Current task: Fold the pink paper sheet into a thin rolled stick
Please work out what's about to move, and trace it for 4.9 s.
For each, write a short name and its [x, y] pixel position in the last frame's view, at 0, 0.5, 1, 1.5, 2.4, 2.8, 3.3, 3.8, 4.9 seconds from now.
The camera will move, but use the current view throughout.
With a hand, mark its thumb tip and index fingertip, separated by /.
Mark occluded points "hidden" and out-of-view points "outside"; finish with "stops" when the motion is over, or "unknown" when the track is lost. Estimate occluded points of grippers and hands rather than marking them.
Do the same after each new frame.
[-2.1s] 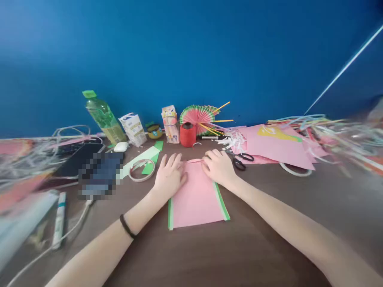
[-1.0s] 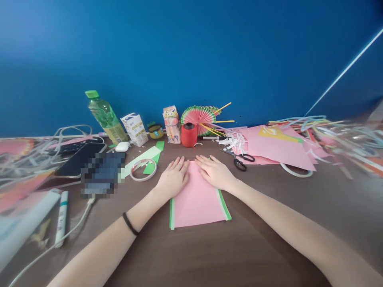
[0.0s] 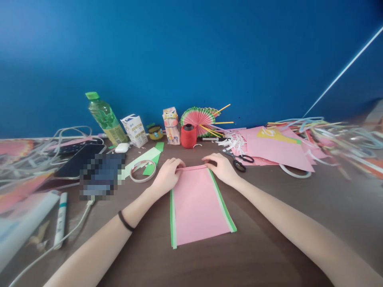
pink paper sheet with green edges: [199, 204] [194, 198] [195, 197] [191, 172] [195, 158] [190, 166] [190, 168] stops
left hand: [180, 170]/[184, 169] [176, 164]/[178, 167] [176, 165]/[180, 165] [172, 152]/[177, 152] [173, 167]/[173, 169] [177, 179]/[169, 179] [176, 182]/[172, 184] [175, 188]/[171, 187] [175, 189]/[173, 188]
right hand: [207, 164]/[202, 163] [206, 163]/[205, 164] [206, 160]/[207, 161] [210, 150]/[209, 150] [216, 163]/[218, 166] [211, 176]/[213, 178] [209, 179]/[213, 182] [209, 185]/[214, 184] [209, 187]/[214, 184]

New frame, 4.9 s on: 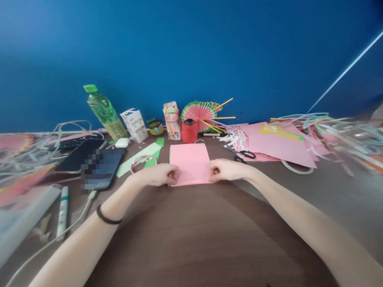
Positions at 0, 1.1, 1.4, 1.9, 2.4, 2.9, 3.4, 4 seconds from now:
pink paper sheet with green edges: [190, 164] [190, 164] [190, 165] [190, 164] [190, 162] [190, 164] [190, 163] [190, 149]
left hand: [176, 184]/[173, 183] [173, 185]/[173, 185] [169, 185]/[172, 186] [177, 184]/[184, 190] [189, 180]/[196, 186] [173, 180]/[178, 185] [172, 177]/[171, 182] [163, 136]/[165, 137]
right hand: [210, 182]/[215, 179] [210, 182]/[216, 180] [210, 182]/[216, 180] [210, 182]/[215, 179] [210, 182]/[215, 180] [211, 181]/[210, 182] [210, 184]/[213, 180] [223, 145]/[216, 142]

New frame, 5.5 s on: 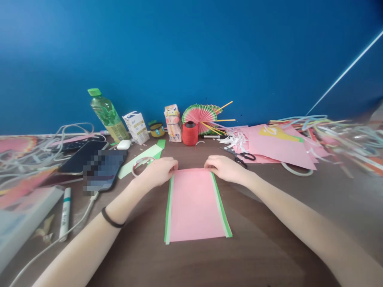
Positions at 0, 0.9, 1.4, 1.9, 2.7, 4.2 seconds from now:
left hand: [171, 171]/[174, 172] [174, 173]/[177, 174] [177, 182]/[177, 182] [179, 187]/[186, 171] [179, 188]/[189, 172] [178, 172]/[180, 175]
right hand: [209, 168]/[207, 171] [211, 172]/[209, 175] [213, 181]/[210, 183] [210, 184]/[199, 173] [210, 180]/[202, 172] [203, 168]/[203, 169]

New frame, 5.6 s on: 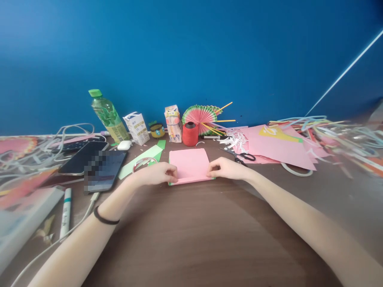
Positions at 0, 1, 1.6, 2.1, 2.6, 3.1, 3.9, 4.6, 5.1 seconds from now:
left hand: [175, 180]/[171, 183] [178, 185]/[171, 184] [177, 186]/[172, 184] [178, 186]/[171, 184] [177, 185]/[178, 181] [180, 183]/[191, 181] [178, 185]/[180, 186] [174, 191]/[175, 188] [174, 168]/[177, 171]
right hand: [207, 176]/[211, 178] [207, 180]/[212, 179] [208, 180]/[213, 178] [208, 181]/[213, 178] [208, 181]/[212, 177] [209, 179]/[195, 184] [208, 180]/[206, 184] [210, 184]/[212, 183] [214, 172]/[214, 173]

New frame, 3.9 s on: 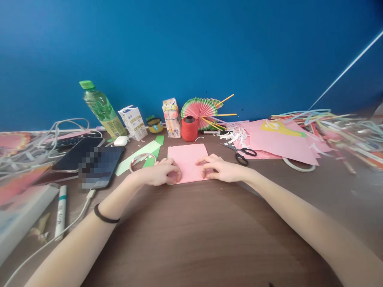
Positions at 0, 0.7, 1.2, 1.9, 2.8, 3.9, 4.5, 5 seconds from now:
pink paper sheet with green edges: [189, 163] [189, 163] [191, 158] [198, 191] [197, 196] stops
left hand: [176, 182]/[178, 183] [172, 188]/[173, 184] [171, 164]/[175, 167] [175, 163]/[176, 164] [168, 169]/[171, 171] [172, 184]/[174, 185] [179, 185]/[188, 171] [180, 184]/[188, 170]
right hand: [207, 177]/[206, 181] [209, 180]/[212, 180] [214, 168]/[214, 169] [211, 158]/[209, 158] [212, 164]/[211, 167] [216, 173]/[211, 174] [211, 181]/[199, 168] [211, 181]/[200, 167]

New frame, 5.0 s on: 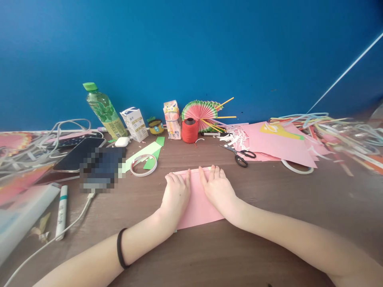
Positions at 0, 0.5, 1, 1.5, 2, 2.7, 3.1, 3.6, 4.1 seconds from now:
pink paper sheet with green edges: [198, 198] [199, 198] [202, 204] [192, 195] [194, 158] [191, 162] [192, 165] stops
left hand: [180, 185]/[188, 171] [183, 181]/[187, 173] [182, 176]/[186, 176] [181, 168]/[184, 167] [177, 156]/[184, 150] [180, 168]/[181, 171] [179, 175]/[178, 180] [180, 179]/[178, 183] [179, 179]/[178, 181]
right hand: [211, 182]/[200, 168] [211, 180]/[202, 169] [208, 172]/[208, 172] [205, 166]/[202, 169] [218, 149]/[214, 148] [209, 163]/[206, 165] [209, 172]/[211, 176] [208, 178]/[213, 180] [209, 178]/[213, 179]

